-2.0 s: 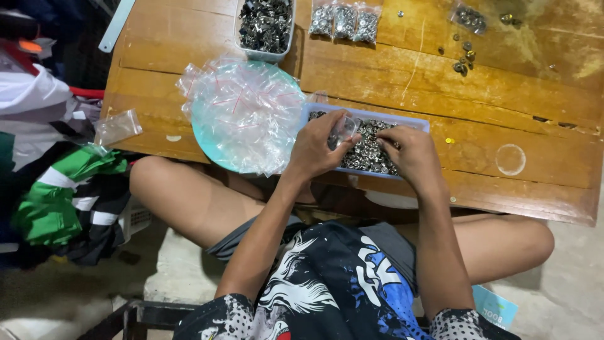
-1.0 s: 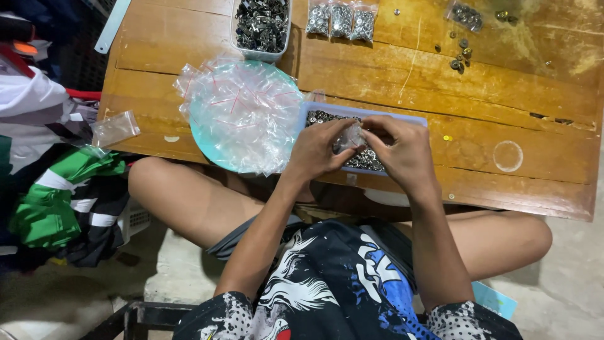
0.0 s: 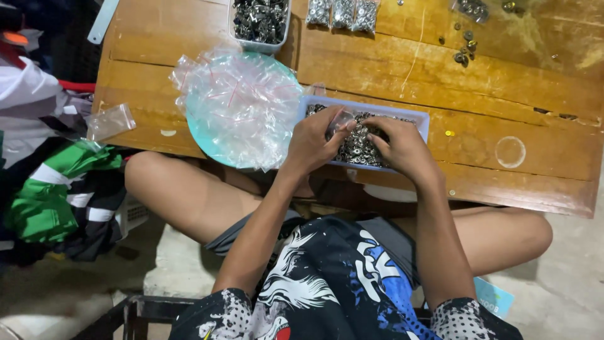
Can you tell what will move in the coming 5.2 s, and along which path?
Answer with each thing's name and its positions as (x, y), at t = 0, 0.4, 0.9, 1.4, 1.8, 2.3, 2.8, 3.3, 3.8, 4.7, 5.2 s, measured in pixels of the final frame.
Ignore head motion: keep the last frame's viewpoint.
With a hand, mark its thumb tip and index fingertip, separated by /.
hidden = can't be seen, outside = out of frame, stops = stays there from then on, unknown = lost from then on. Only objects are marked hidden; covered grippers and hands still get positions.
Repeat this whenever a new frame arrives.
small clear zip bag: (340, 124) (340, 122) (340, 123) (341, 123) (340, 122) (340, 122) (346, 131) (349, 133) (349, 136) (345, 130) (344, 130)
left hand: (353, 127)/(349, 112) (353, 125)/(351, 110) (353, 127)/(349, 110) (353, 125)/(350, 112) (353, 128)/(349, 111) (353, 126)/(350, 111) (362, 141)/(351, 110) (362, 148)/(357, 119) (361, 152)/(356, 123) (356, 144)/(361, 116) (355, 143)/(357, 122)
right hand: (371, 137)/(362, 123) (380, 138)/(378, 127) (357, 148)/(356, 121) (388, 138)/(378, 124) (357, 148)/(360, 130) (385, 140)/(373, 130) (374, 138)/(368, 128) (377, 137)/(372, 127) (364, 137)/(355, 124) (367, 125)/(361, 107) (363, 127)/(359, 110)

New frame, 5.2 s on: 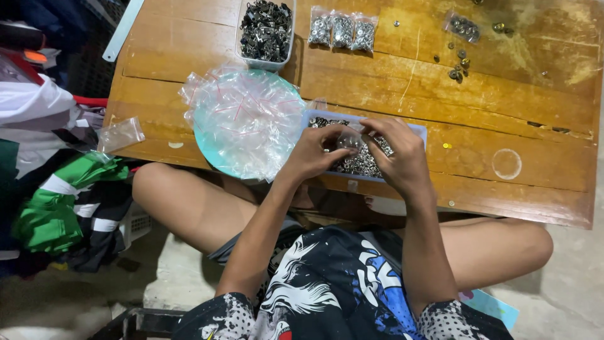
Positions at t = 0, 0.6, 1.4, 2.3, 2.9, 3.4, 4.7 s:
left hand: (356, 155)/(358, 134) (354, 146)/(355, 135) (351, 148)/(351, 123) (359, 145)/(350, 122) (360, 148)/(353, 129) stops
right hand: (364, 139)/(360, 123) (359, 136)/(355, 121) (349, 144)/(348, 129) (376, 146)/(372, 136) (378, 143)/(376, 134) (379, 138)/(376, 127) (385, 144)/(380, 132)

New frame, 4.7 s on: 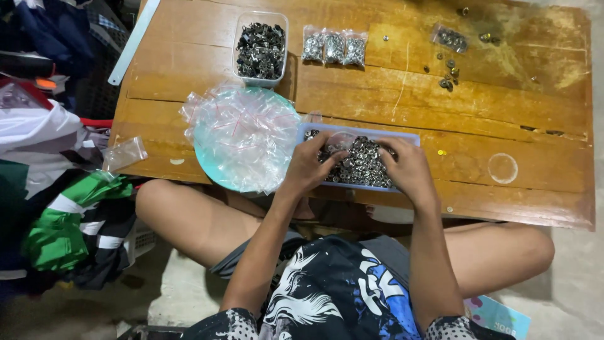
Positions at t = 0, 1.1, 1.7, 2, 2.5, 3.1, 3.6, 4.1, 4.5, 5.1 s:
right hand: (379, 152)/(373, 141) (382, 148)/(375, 134) (382, 142)/(375, 132) (365, 164)/(356, 156) (376, 150)/(371, 142) (368, 147)/(359, 134) (376, 155)/(368, 146) (352, 162)/(351, 140) (372, 162)/(360, 154) (377, 154)/(372, 143)

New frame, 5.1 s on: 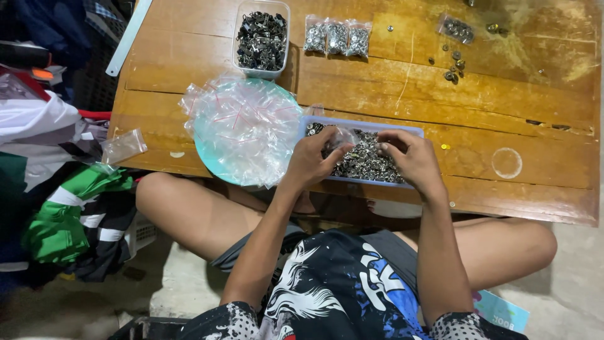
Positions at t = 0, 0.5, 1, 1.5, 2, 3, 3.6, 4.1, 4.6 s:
right hand: (380, 148)/(376, 136) (387, 137)/(377, 128) (364, 138)/(358, 126) (379, 146)/(374, 137) (365, 155)/(363, 148) (437, 141)/(433, 138) (356, 156)/(347, 146) (383, 152)/(377, 144) (378, 141)/(372, 131)

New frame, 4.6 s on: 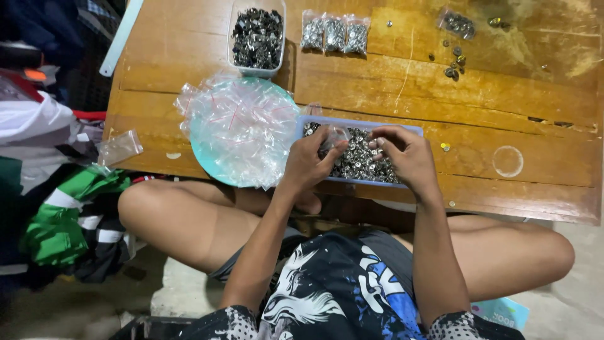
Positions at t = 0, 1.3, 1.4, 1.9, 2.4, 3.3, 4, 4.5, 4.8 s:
right hand: (378, 139)/(371, 129) (354, 160)/(345, 152) (359, 159)/(350, 151) (373, 145)/(369, 138) (365, 138)/(355, 126) (385, 148)/(382, 137) (381, 144)/(374, 136) (366, 142)/(356, 132) (357, 140)/(343, 132)

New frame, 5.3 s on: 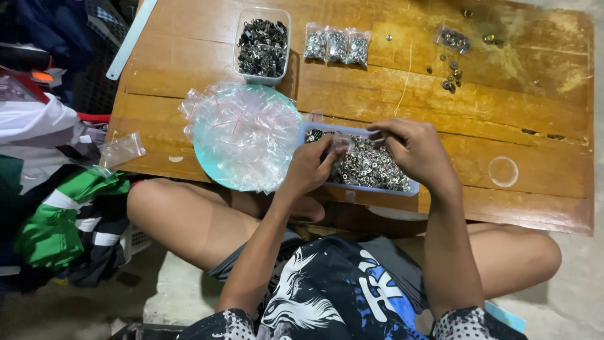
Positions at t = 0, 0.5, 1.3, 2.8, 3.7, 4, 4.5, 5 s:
left hand: (344, 150)/(337, 147) (345, 146)/(328, 153) (346, 147)/(329, 153) (348, 160)/(350, 141) (348, 155)/(341, 140) (348, 147)/(342, 144) stops
right hand: (379, 137)/(366, 128) (370, 165)/(353, 154) (375, 154)/(373, 144) (379, 140)/(367, 126) (373, 158)/(366, 150) (376, 155)/(369, 150) (361, 145)/(352, 132) (367, 141)/(356, 131)

